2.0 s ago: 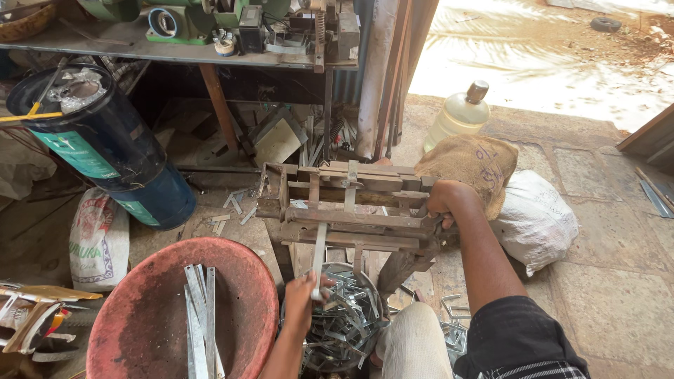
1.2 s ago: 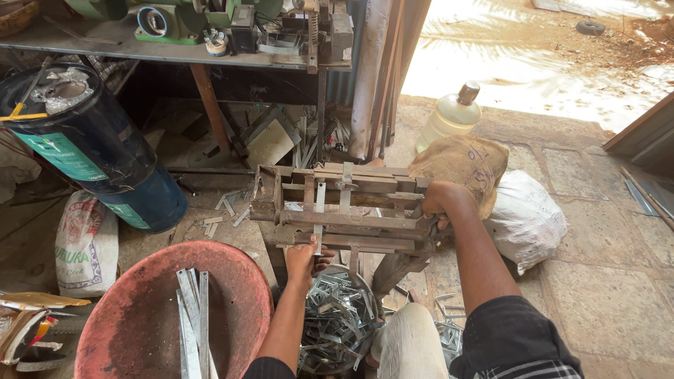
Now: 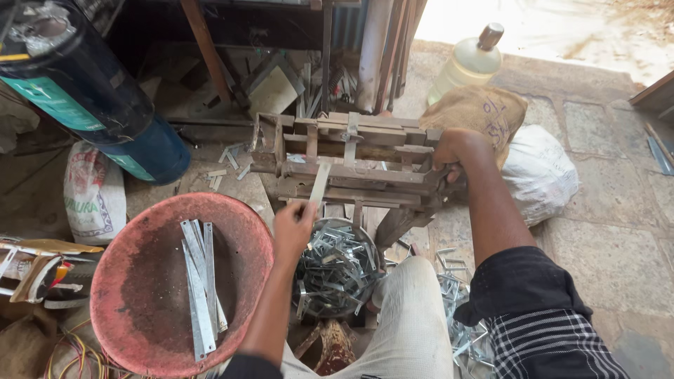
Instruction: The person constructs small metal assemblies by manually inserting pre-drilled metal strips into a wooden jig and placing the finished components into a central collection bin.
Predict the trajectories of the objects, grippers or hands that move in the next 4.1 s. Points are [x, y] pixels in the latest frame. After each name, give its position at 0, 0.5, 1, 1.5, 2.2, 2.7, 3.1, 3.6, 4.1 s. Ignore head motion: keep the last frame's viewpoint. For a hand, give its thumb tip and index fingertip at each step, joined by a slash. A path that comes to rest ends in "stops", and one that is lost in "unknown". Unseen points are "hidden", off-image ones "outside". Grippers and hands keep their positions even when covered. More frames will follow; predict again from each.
drilled metal strip: [317, 192] [314, 245] hidden hidden hidden hidden hidden hidden hidden
drilled metal strip: [199, 298] [199, 298] [199, 298] [193, 281] [290, 259] [313, 247] [320, 202] [321, 203] [321, 217]
rusty bending jig lever: [442, 172] [441, 173] [442, 173] [444, 172] [440, 175] [438, 176] [441, 175] [441, 177] [431, 216]
left hand: [314, 204]/[312, 212] [326, 264]/[323, 260] [255, 259]/[251, 260] [203, 292]/[189, 298] [293, 268]/[294, 253] [313, 253]/[320, 243] [320, 208]/[329, 214] [321, 209]/[330, 208] [301, 207]/[304, 210]
right hand: [438, 167]/[446, 172] [439, 168]/[445, 170] [440, 168]/[445, 170] [442, 169]/[448, 172] [439, 170]/[442, 170] [437, 173]/[444, 176] [440, 171]/[446, 173] [439, 173]/[444, 175] [423, 229]/[433, 217]

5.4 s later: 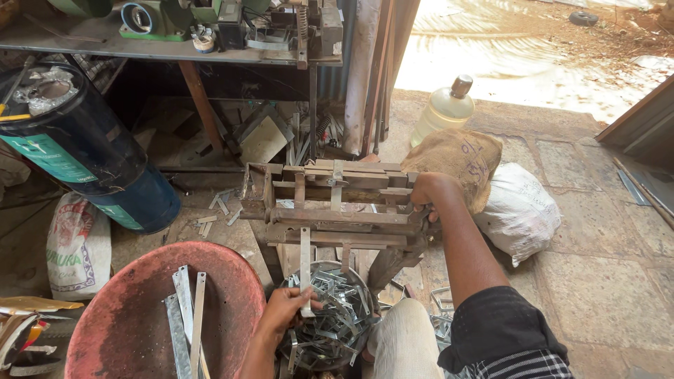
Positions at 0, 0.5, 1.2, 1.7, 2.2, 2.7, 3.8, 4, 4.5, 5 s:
drilled metal strip: [305, 272] [305, 270] [310, 219] [310, 217] [310, 231] [308, 203] [323, 292] hidden hidden hidden
drilled metal strip: [178, 339] [178, 339] [178, 339] [178, 339] [178, 339] [178, 339] [178, 339] [178, 339] [178, 339] [163, 336]
rusty bending jig lever: [422, 212] [423, 211] [423, 211] [425, 213] [414, 251] [422, 209] stops
left hand: [310, 289]/[316, 296] [309, 285]/[316, 291] [311, 236]/[312, 249] [310, 233]/[314, 246] [281, 241]/[287, 247] [309, 223]/[311, 220] [317, 300]/[316, 296] [323, 311]/[314, 298] [215, 327]/[179, 338] [174, 346]/[167, 349]
right hand: [419, 208]/[427, 209] [419, 210]/[427, 212] [420, 209]/[426, 212] [421, 214]/[426, 215] [408, 263]/[416, 248] [417, 206]/[425, 209] [417, 205]/[422, 206] [417, 206]/[424, 208] [420, 207]/[426, 206] [422, 209]/[427, 210]

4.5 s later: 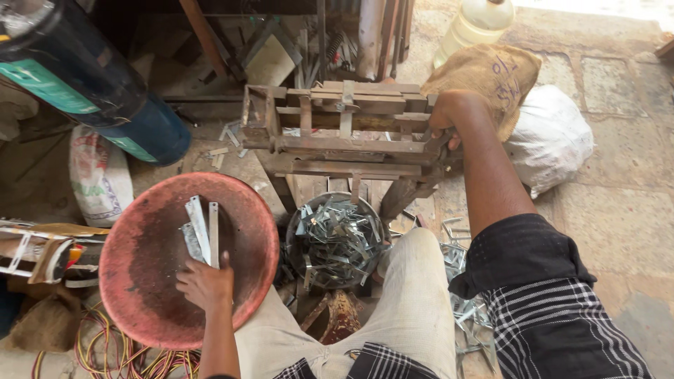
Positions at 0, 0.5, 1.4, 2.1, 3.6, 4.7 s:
drilled metal strip: [196, 255] [172, 263] [308, 211] [308, 173] [283, 177] [322, 155]
left hand: [225, 256]/[191, 265] [189, 272]/[182, 275] [313, 201]/[316, 202] [315, 178]/[323, 183] [296, 199]/[291, 187] [320, 177]/[323, 189]

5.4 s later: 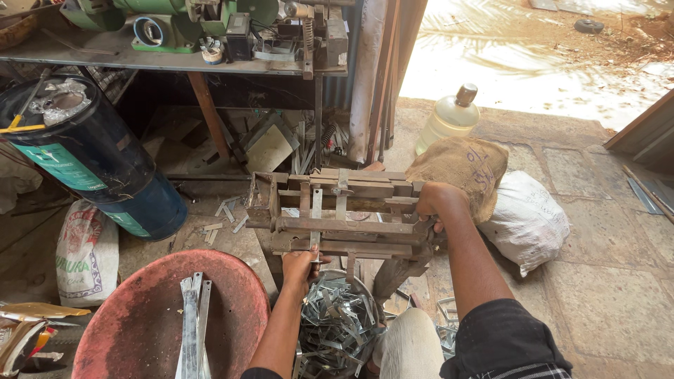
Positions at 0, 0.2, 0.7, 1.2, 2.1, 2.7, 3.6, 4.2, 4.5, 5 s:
drilled metal strip: [316, 226] [316, 226] [318, 237] [317, 214] [315, 294] hidden hidden hidden hidden hidden
drilled metal strip: [190, 332] [190, 332] [190, 332] [190, 332] [190, 332] [190, 332] [189, 337] [251, 321] [289, 304] [304, 286]
rusty bending jig lever: [428, 220] [426, 222] [420, 257] [429, 222] [427, 215] [426, 214] [430, 218] stops
left hand: [318, 247]/[321, 255] [317, 246]/[320, 254] [290, 250]/[301, 254] [328, 231]/[322, 234] [328, 309]/[328, 304] [290, 303]/[285, 299] [191, 346]/[186, 344] [257, 323]/[258, 312] [293, 302]/[291, 291] [309, 284]/[305, 272]
right hand: [425, 217]/[431, 215] [424, 218]/[430, 220] [413, 269]/[422, 253] [425, 214]/[431, 216] [424, 213]/[433, 215] [426, 210]/[428, 211] [426, 213]/[432, 214] [424, 215]/[429, 217] stops

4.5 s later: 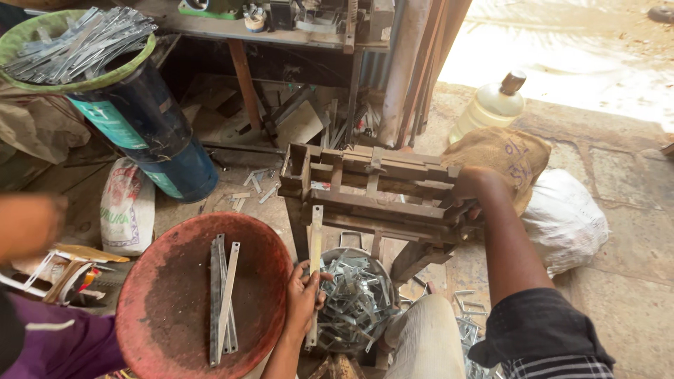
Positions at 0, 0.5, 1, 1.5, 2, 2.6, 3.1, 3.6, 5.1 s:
drilled metal strip: [315, 274] [331, 259] [342, 226] [342, 223] [341, 244] [335, 209] [339, 249] [344, 206] [348, 195]
rusty bending jig lever: [462, 208] [462, 208] [463, 208] [462, 208] [451, 247] [462, 206] [462, 205] [465, 206] [469, 222]
left hand: [317, 273]/[316, 263] [335, 258]/[331, 246] [345, 225]/[349, 233] [345, 221]/[349, 231] [313, 233]/[315, 231] [336, 222]/[332, 219] [336, 267]/[346, 271] [342, 222]/[346, 234] [335, 209]/[338, 203]
right hand: [462, 201]/[460, 200] [461, 202]/[461, 204] [460, 203]/[464, 206] [461, 206]/[462, 208] [446, 257]/[450, 247] [461, 201]/[457, 204] [461, 201]/[460, 203] [463, 203]/[460, 204] [461, 215]/[462, 210]

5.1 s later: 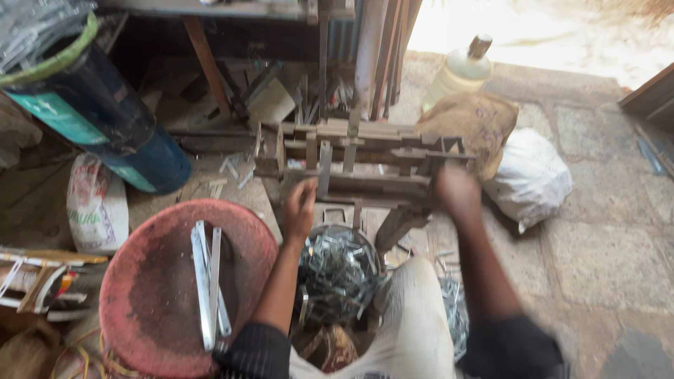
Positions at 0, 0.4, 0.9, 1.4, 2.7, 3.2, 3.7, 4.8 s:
drilled metal strip: [324, 172] [320, 207] [319, 241] hidden hidden hidden hidden hidden
drilled metal strip: [202, 287] [202, 287] [202, 287] [202, 287] [317, 243] [323, 198] [323, 197] [314, 195]
rusty bending jig lever: [444, 188] [439, 173] stops
left hand: [312, 187]/[315, 180] [318, 227]/[320, 235] [332, 262]/[330, 253] [247, 264]/[240, 262] [316, 246]/[319, 236] [327, 202]/[333, 209] [326, 200]/[333, 207] [319, 206]/[314, 202]
right hand: [436, 182]/[438, 177] [437, 167]/[438, 169] stops

